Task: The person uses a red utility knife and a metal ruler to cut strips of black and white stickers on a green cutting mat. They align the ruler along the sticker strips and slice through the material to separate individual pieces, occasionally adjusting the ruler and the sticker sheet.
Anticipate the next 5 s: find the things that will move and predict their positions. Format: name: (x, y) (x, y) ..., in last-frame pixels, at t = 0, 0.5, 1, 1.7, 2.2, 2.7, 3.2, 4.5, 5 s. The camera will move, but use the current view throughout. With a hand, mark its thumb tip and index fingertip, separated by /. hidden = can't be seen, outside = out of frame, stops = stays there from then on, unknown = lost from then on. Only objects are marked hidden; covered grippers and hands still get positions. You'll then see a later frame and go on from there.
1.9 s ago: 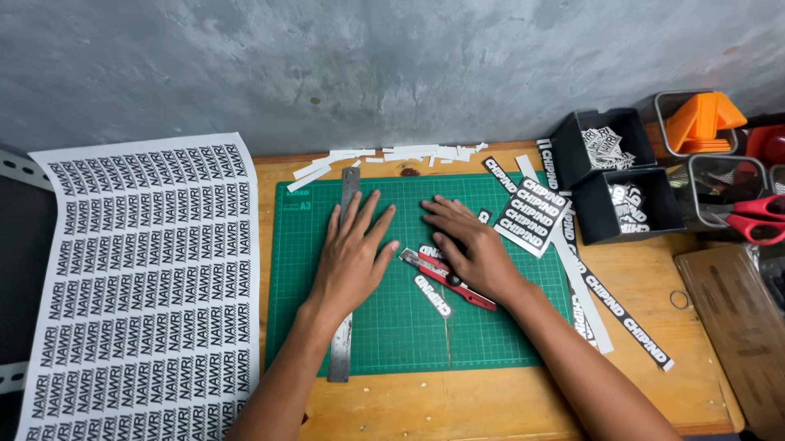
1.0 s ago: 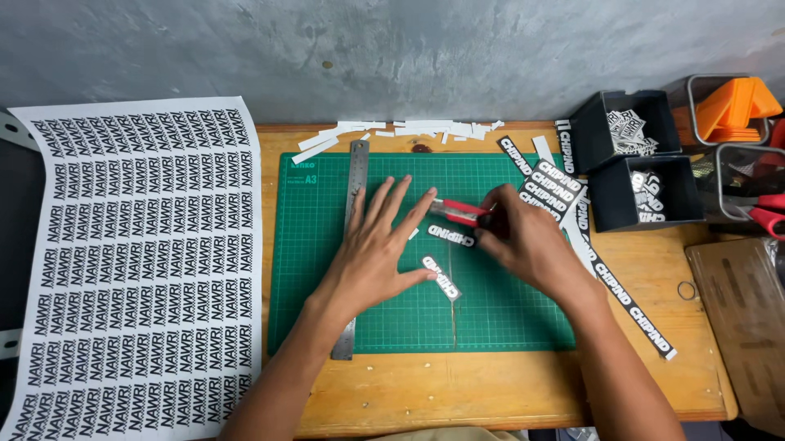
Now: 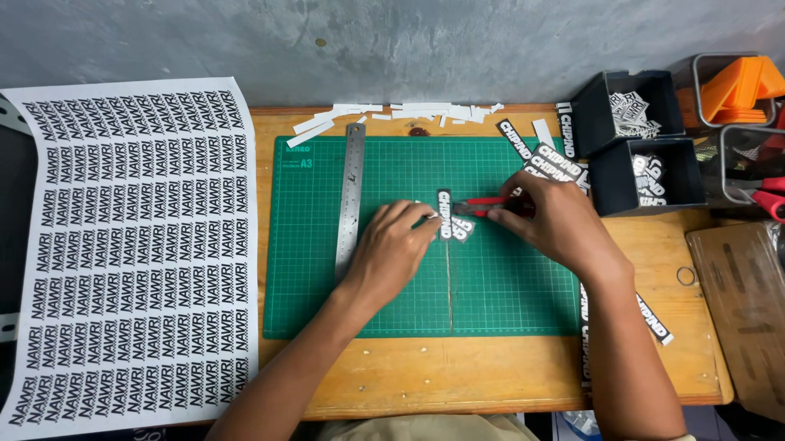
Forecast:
red utility knife: (489, 206) (484, 212) (486, 211) (504, 194) (550, 180) (709, 174) (751, 195) (575, 183) (563, 177)
small CHIPIND sticker sheet: (551, 175) (551, 175) (551, 175) (551, 175) (551, 175) (551, 175) (551, 175) (508, 230) (504, 226)
bunch of cut CHIPIND stickers: (450, 219) (443, 221) (447, 223) (464, 203) (518, 180) (680, 146) (725, 152) hidden hidden
left hand: (427, 238)/(440, 226) (426, 235)/(438, 232) (436, 238)/(443, 233) (456, 217)/(458, 197) (499, 180)/(501, 176) (646, 159)/(653, 152) (672, 162)/(674, 169) (542, 218)/(551, 179) (511, 198)/(498, 180)
right hand: (494, 218)/(501, 198) (489, 223)/(494, 203) (491, 221)/(496, 201) (510, 208)/(517, 188) (558, 193)/(570, 185) (708, 183)/(730, 180) (750, 203)/(783, 202) (577, 195)/(591, 186) (565, 188)/(579, 179)

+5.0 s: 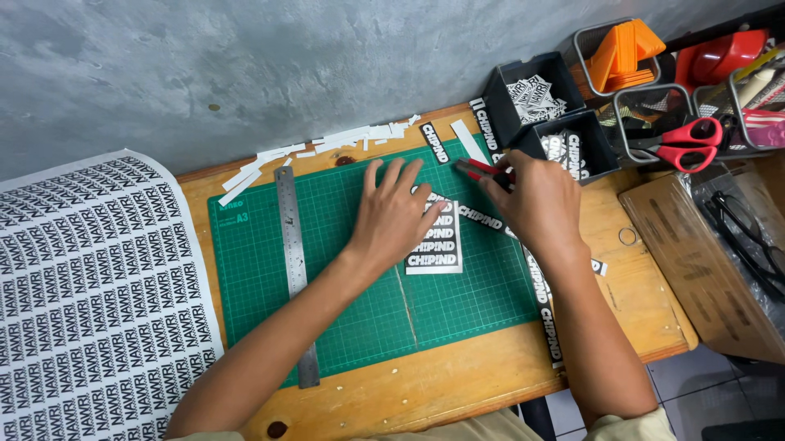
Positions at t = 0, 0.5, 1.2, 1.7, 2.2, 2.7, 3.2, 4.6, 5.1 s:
red utility knife: (486, 173) (481, 167) (579, 160) (650, 167) (494, 202) (476, 197) (482, 192) (469, 184) (428, 209)
small CHIPIND sticker sheet: (433, 238) (436, 240) (436, 240) (436, 240) (437, 239) (441, 249) (437, 266) (434, 263) (394, 228)
single CHIPIND sticker: (434, 142) (432, 156) (528, 123) (573, 156) hidden hidden hidden hidden hidden
left hand: (442, 204)/(427, 189) (449, 200)/(434, 177) (520, 192)/(525, 150) (539, 193)/(566, 155) (405, 230)/(415, 197) (409, 274)/(426, 248) (416, 273)/(424, 237) (409, 250)/(396, 214) (372, 257)/(350, 221)
right hand: (487, 184)/(500, 172) (483, 177)/(493, 165) (576, 171)/(590, 165) (643, 174)/(666, 169) (505, 215)/(505, 197) (489, 211)/(488, 192) (495, 205)/(497, 188) (462, 218)/(479, 190) (429, 227)/(432, 218)

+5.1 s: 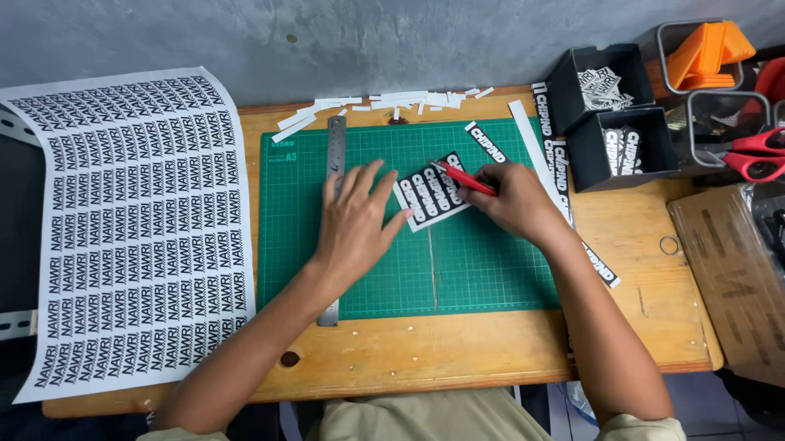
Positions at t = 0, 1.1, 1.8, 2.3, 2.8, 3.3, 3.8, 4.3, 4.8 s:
red utility knife: (470, 181) (474, 146) (468, 159) (471, 153) (470, 151) (465, 156) (474, 151) (474, 152) (469, 164)
small CHIPIND sticker sheet: (434, 192) (410, 176) (405, 193) (408, 186) (411, 185) (409, 192) (414, 186) (412, 184) (421, 177)
left hand: (408, 214)/(394, 176) (377, 198)/(370, 183) (364, 193)/(370, 193) (367, 192)/(373, 184) (367, 196)/(375, 183) (362, 199)/(370, 199) (376, 201)/(370, 184) (371, 195)/(374, 186) (341, 215)/(309, 174)
right hand: (467, 198)/(472, 191) (453, 166)/(459, 177) (445, 179)/(449, 181) (448, 173)/(452, 177) (449, 171)/(454, 176) (448, 178)/(452, 179) (453, 171)/(458, 173) (453, 170)/(458, 172) (458, 183)/(466, 175)

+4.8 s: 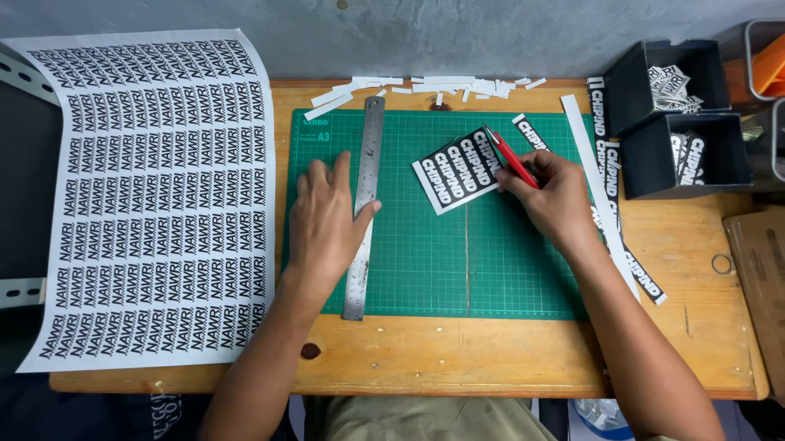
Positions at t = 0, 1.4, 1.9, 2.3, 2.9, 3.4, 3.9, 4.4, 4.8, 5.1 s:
red utility knife: (513, 160) (471, 196) (471, 198) (469, 201) (490, 171) (507, 155) (484, 172) stops
metal ruler: (364, 207) (435, 217) (438, 217) (437, 217) (436, 217) (438, 214) stops
small CHIPIND sticker sheet: (457, 170) (423, 197) stops
left hand: (372, 205)/(342, 158) (427, 218)/(436, 196) (431, 225)/(438, 199) (441, 245)/(440, 202) (442, 260)/(432, 202) (458, 263)/(438, 197) (457, 270)/(437, 191) (452, 262)/(437, 189) stops
right hand: (498, 180)/(507, 172) (462, 217)/(470, 233) (470, 219)/(472, 227) (471, 222)/(474, 222) (479, 186)/(477, 182) (490, 177)/(488, 166) (464, 193)/(478, 179) stops

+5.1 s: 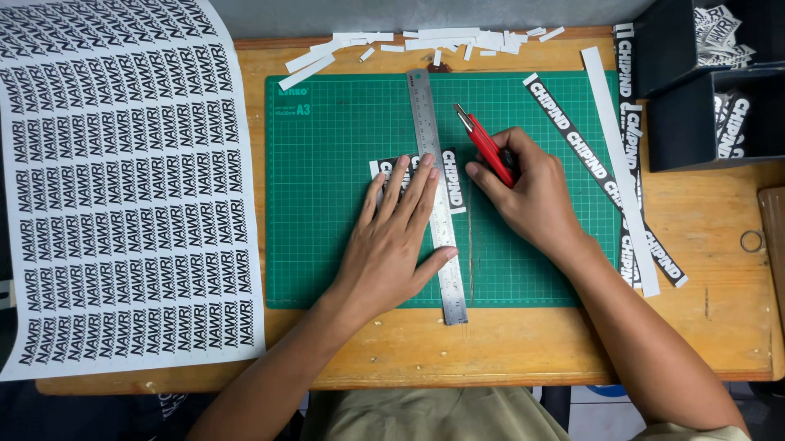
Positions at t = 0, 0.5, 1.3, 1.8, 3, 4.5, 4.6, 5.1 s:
red utility knife: (487, 147) (487, 148) (487, 148) (487, 149) (491, 158) (469, 240) (471, 245) (513, 146)
right hand: (472, 170)/(487, 158) (472, 170)/(487, 158) (472, 171)/(487, 159) (473, 170)/(486, 158) (488, 181)/(491, 132) (486, 277)/(471, 223) (487, 283)/(472, 228) (503, 189)/(518, 150)

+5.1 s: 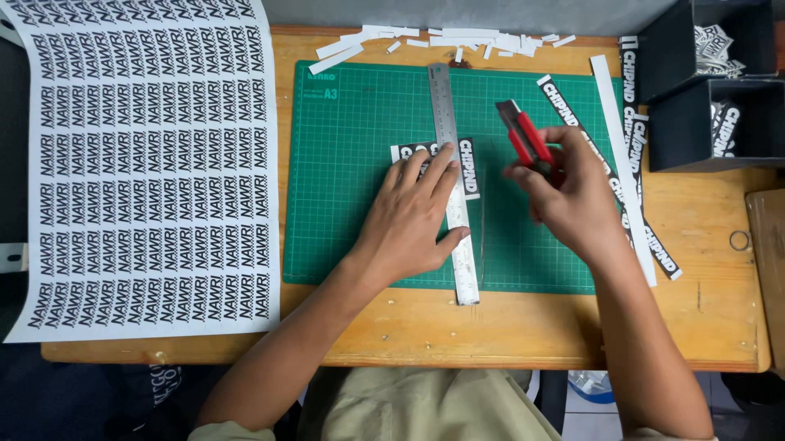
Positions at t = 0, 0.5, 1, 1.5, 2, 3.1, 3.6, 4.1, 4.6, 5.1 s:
red utility knife: (526, 138) (496, 158) (499, 149) (482, 134) (481, 119) (488, 154) (490, 137) (491, 137) (492, 138) (474, 168)
right hand: (516, 177)/(531, 142) (479, 189)/(498, 154) (482, 173)/(505, 141) (465, 155)/(492, 128) (468, 146)/(488, 115) (481, 181)/(494, 130) (469, 168)/(498, 105) (470, 168)/(497, 107) (477, 164)/(498, 109) (478, 195)/(475, 142)

